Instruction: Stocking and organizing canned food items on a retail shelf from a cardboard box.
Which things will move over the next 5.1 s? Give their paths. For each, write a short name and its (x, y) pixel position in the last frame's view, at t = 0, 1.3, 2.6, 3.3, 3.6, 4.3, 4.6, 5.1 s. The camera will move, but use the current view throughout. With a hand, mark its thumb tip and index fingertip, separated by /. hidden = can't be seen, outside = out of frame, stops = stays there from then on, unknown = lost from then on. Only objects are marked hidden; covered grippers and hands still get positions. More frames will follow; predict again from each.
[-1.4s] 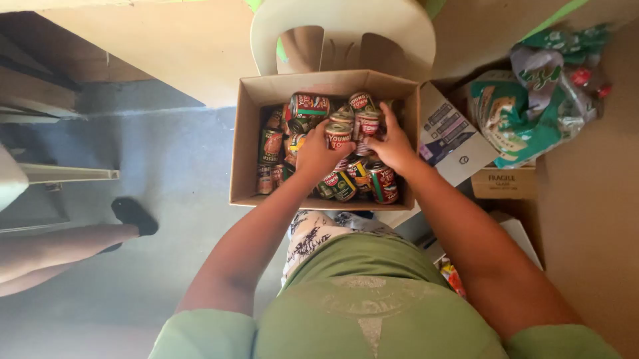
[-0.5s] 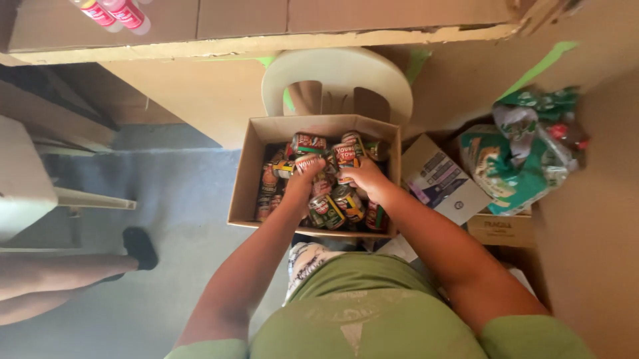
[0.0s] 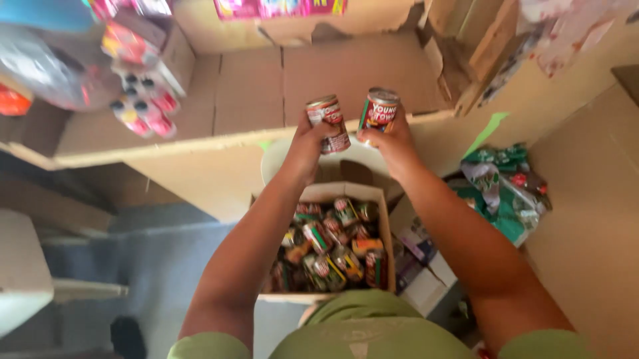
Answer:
red Young's Town sardine can: (327, 124) (319, 71) (342, 80) (396, 64) hidden hidden hidden hidden
red Young's Town sardine can: (378, 114) (368, 73) (351, 42) hidden hidden hidden hidden hidden
red Young's Town sardine can: hidden hidden hidden hidden hidden (294, 213) (294, 211) (306, 182)
red Young's Town sardine can: hidden hidden hidden hidden hidden (323, 209) (328, 200) (342, 178)
left hand: (331, 129)/(325, 108) (320, 99)/(320, 62) (347, 100)/(335, 73) (389, 88)/(383, 70) (347, 157)/(350, 152) (302, 222)/(295, 197) (297, 222)/(291, 197) (311, 195)/(303, 167)
right hand: (363, 135)/(380, 102) (352, 96)/(373, 64) (343, 92)/(354, 70) (407, 97)/(411, 85) (360, 166)/(361, 159) (328, 223)/(325, 206) (331, 207)/(329, 188) (339, 194)/(345, 164)

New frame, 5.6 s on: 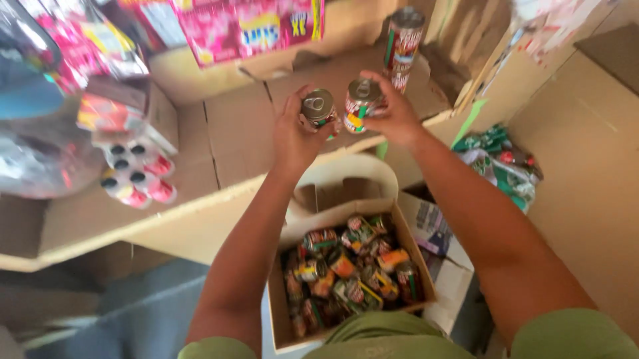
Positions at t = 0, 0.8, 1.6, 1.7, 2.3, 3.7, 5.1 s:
red Young's Town sardine can: (397, 77) (397, 77) (397, 77) (397, 77) (423, 61) (423, 6) hidden
red Young's Town sardine can: (404, 38) (404, 38) (404, 38) (404, 38) (424, 19) outside hidden
red Young's Town sardine can: (318, 111) (326, 100) (336, 113) (337, 111) (381, 79) (384, 30) hidden
red Young's Town sardine can: (361, 105) (364, 96) (335, 71) (332, 70) (379, 36) outside hidden
left hand: (336, 125)/(312, 88) (337, 117)/(308, 93) (345, 127)/(327, 99) (344, 124)/(328, 98) (390, 91)/(372, 67) (392, 50)/(371, 28) (370, 220)/(369, 210)
right hand: (364, 125)/(363, 76) (353, 116)/(376, 80) (341, 100)/(353, 54) (363, 108)/(372, 81) (400, 80)/(414, 58) (405, 58)/(407, 36) (395, 208)/(391, 201)

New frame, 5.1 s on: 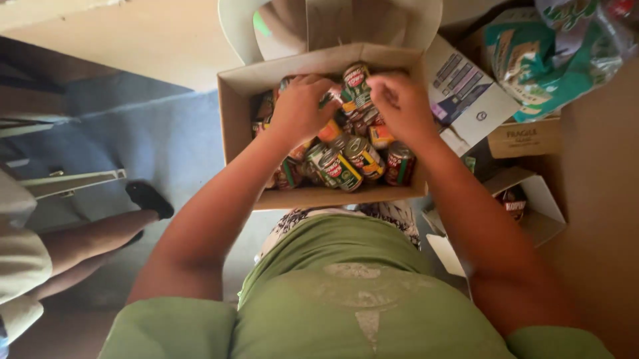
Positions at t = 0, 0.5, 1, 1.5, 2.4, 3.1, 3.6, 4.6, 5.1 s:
green Young's Town sardine can: (340, 170) (340, 170) (343, 155) (337, 105) outside outside outside outside outside
green Young's Town sardine can: (364, 159) (360, 149) (365, 133) (379, 92) outside outside outside outside outside
left hand: (335, 107)/(337, 92) (291, 91)/(292, 69) (327, 170)/(350, 126) (330, 129)/(331, 62) outside outside outside outside outside
right hand: (372, 93)/(370, 81) (355, 163)/(353, 126) (359, 150)/(364, 114) (381, 103)/(375, 70) outside outside outside outside outside

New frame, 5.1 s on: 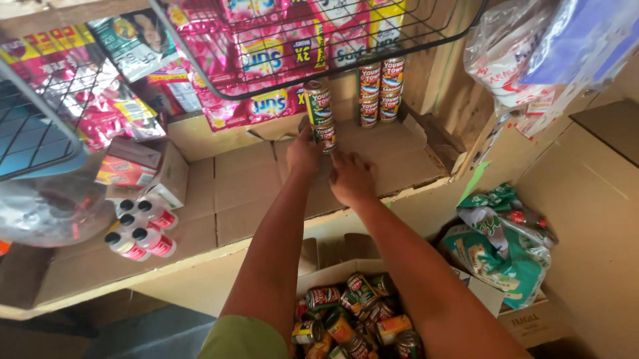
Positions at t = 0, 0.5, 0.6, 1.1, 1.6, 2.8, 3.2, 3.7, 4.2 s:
red Young's Town sardine can: hidden hidden hidden (355, 334) (355, 334) (350, 335) (341, 330) (333, 343) (316, 250)
red Young's Town sardine can: (408, 345) (408, 345) (408, 345) (408, 345) (408, 345) (408, 345) (400, 352) (405, 357) (363, 272)
green Young's Town sardine can: (356, 298) (356, 298) (356, 298) (356, 298) (356, 298) (371, 304) hidden hidden hidden
left hand: (329, 143)/(312, 123) (327, 144)/(311, 121) (325, 145)/(302, 120) (336, 260)/(340, 251) (316, 300)/(316, 281) (346, 358)/(355, 325) (331, 328)/(338, 300) (333, 311)/(340, 291) (331, 235)/(316, 199)
right hand: (333, 175)/(331, 146) (327, 173)/(334, 149) (327, 171)/(333, 155) (357, 238)/(351, 229) (367, 310)/(369, 285) (378, 312)/(375, 302) outside/(388, 314) (403, 350)/(403, 332) (369, 264)/(366, 218)

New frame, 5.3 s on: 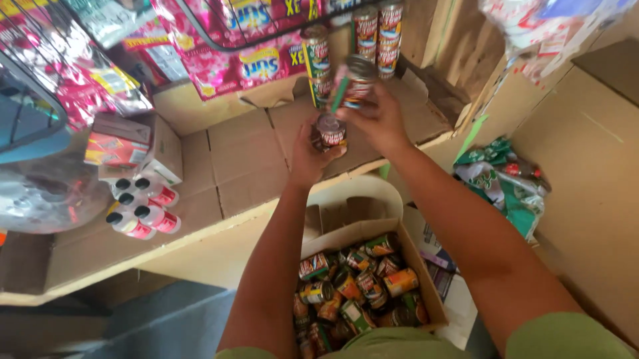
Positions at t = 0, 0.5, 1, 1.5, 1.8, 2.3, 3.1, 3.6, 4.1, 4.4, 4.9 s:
red Young's Town sardine can: (332, 133) (344, 137) (388, 90) (397, 73) (397, 66) hidden hidden hidden hidden hidden hidden
red Young's Town sardine can: (351, 85) (341, 96) (392, 52) (400, 33) (399, 24) hidden hidden hidden hidden hidden hidden
red Young's Town sardine can: (313, 266) (313, 266) (313, 266) (313, 266) (313, 266) (313, 266) (303, 233) (306, 238) (321, 258) (334, 275) (326, 228)
red Young's Town sardine can: hidden hidden hidden hidden hidden hidden (349, 228) (349, 228) (350, 235) (353, 240) (363, 205)
dark-labelled can with gold lid: hidden hidden hidden hidden hidden hidden (372, 268) (373, 275) (388, 300) stops
left hand: (344, 149)/(326, 115) (354, 143)/(340, 122) (393, 106)/(372, 88) (398, 90)/(379, 74) (397, 91)/(378, 73) (366, 204)/(364, 199) (308, 248)/(299, 242) (300, 245)/(289, 232) (332, 268)/(312, 246) (338, 279)/(320, 257) (316, 229)/(321, 202)
right hand: (342, 112)/(354, 79) (340, 132)/(347, 96) (391, 101)/(403, 89) (400, 109)/(402, 80) (400, 104)/(400, 80) (372, 203)/(366, 195) (362, 270)/(363, 255) (364, 277)/(365, 257) (356, 246)/(348, 228) (357, 254)/(350, 223) (365, 215)/(363, 181)

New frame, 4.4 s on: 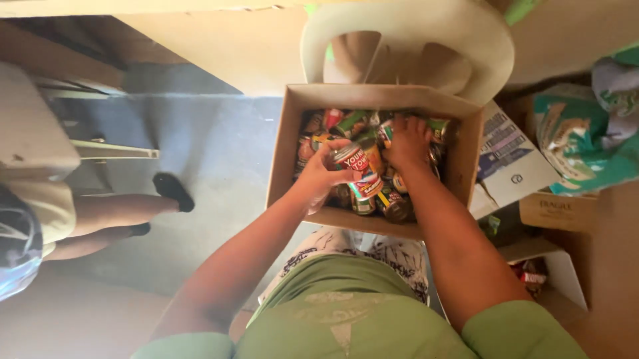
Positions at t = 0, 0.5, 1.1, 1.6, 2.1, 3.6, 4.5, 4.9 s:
red Young's Town sardine can: (357, 171) (392, 125) outside outside outside hidden hidden hidden
red Young's Town sardine can: (390, 134) (442, 103) outside outside outside hidden hidden hidden
left hand: (359, 177)/(348, 142) (367, 113)/(389, 74) outside outside outside outside (345, 135)/(352, 115) (331, 152)/(329, 112)
right hand: (385, 149)/(396, 111) (436, 119)/(460, 65) outside outside outside outside (377, 168)/(372, 149) (354, 177)/(371, 145)

